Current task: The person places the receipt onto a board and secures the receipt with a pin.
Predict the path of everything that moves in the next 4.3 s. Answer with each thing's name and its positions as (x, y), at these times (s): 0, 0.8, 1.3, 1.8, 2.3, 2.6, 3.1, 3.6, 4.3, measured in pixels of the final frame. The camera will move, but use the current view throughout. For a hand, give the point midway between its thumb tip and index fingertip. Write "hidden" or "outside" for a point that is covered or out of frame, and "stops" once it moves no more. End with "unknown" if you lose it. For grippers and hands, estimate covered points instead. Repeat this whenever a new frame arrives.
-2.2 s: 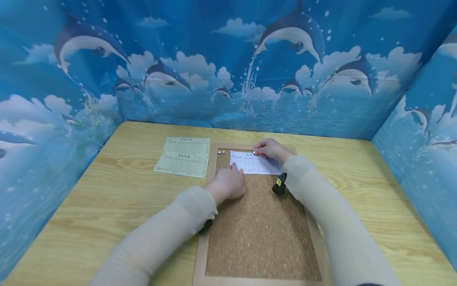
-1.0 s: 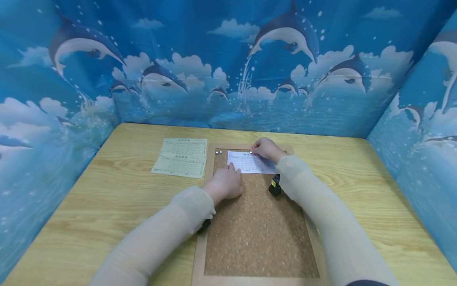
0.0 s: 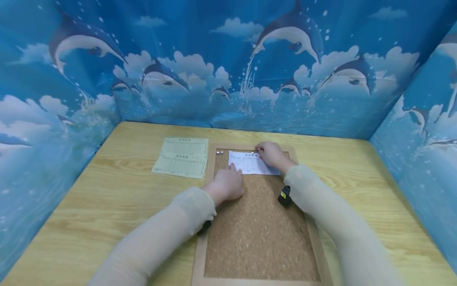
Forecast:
right hand: (256, 151) (254, 155) (253, 156) (251, 158) (251, 158) (251, 158) (251, 158) (254, 158) (271, 163)

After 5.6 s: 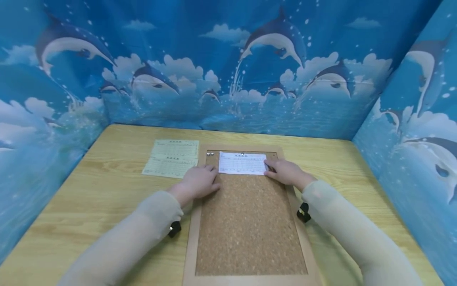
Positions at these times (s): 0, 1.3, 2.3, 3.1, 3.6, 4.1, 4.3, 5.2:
left hand: (218, 179) (164, 166) (149, 165) (149, 167) (151, 169) (143, 167) (141, 168) (138, 172)
right hand: (263, 166) (229, 178) (195, 169) (187, 168) (189, 169) (184, 166) (186, 162) (188, 167)

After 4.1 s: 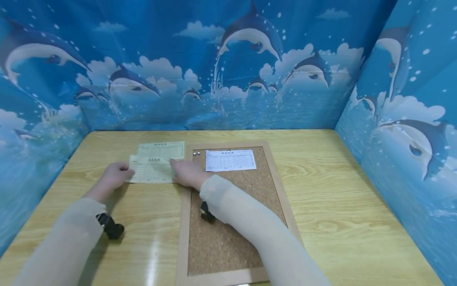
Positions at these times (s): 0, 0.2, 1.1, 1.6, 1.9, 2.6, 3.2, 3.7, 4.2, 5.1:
pale green receipt: (153, 170) (150, 170) (147, 169) (148, 172) (148, 172) (155, 175) (161, 176) (166, 177) (169, 179) (178, 181)
left hand: (127, 172) (124, 173) (121, 177) (121, 181) (122, 182) (128, 184) (134, 184) (140, 185) (143, 186) (152, 188)
right hand: (170, 168) (171, 164) (173, 169) (175, 172) (176, 173) (183, 177) (189, 180) (194, 180) (197, 182) (206, 184)

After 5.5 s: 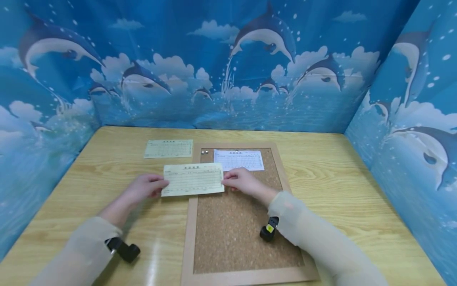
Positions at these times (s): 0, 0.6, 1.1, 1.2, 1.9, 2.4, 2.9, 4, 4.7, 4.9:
pale green receipt: (193, 180) (202, 180) (210, 182) (211, 182) (219, 183) (226, 183) (231, 184) (239, 188) stops
left hand: (167, 185) (176, 186) (183, 188) (185, 188) (193, 189) (200, 188) (206, 189) (216, 185) stops
right hand: (221, 183) (230, 183) (237, 184) (238, 184) (246, 186) (253, 186) (258, 187) (268, 192) stops

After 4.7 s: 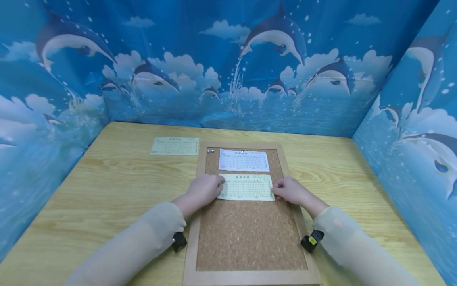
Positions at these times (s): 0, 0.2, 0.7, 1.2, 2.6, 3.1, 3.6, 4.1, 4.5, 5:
right hand: (274, 193) (274, 193) (274, 193) (274, 193) (267, 187) (267, 187) (267, 188) (269, 178) (263, 171) (242, 157)

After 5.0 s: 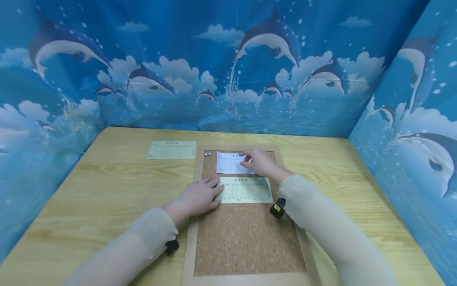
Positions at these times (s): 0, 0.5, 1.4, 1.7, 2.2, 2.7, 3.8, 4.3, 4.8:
right hand: (238, 160) (222, 155) (209, 154) (209, 155) (207, 155) (206, 157) (205, 159) (205, 159) (214, 160)

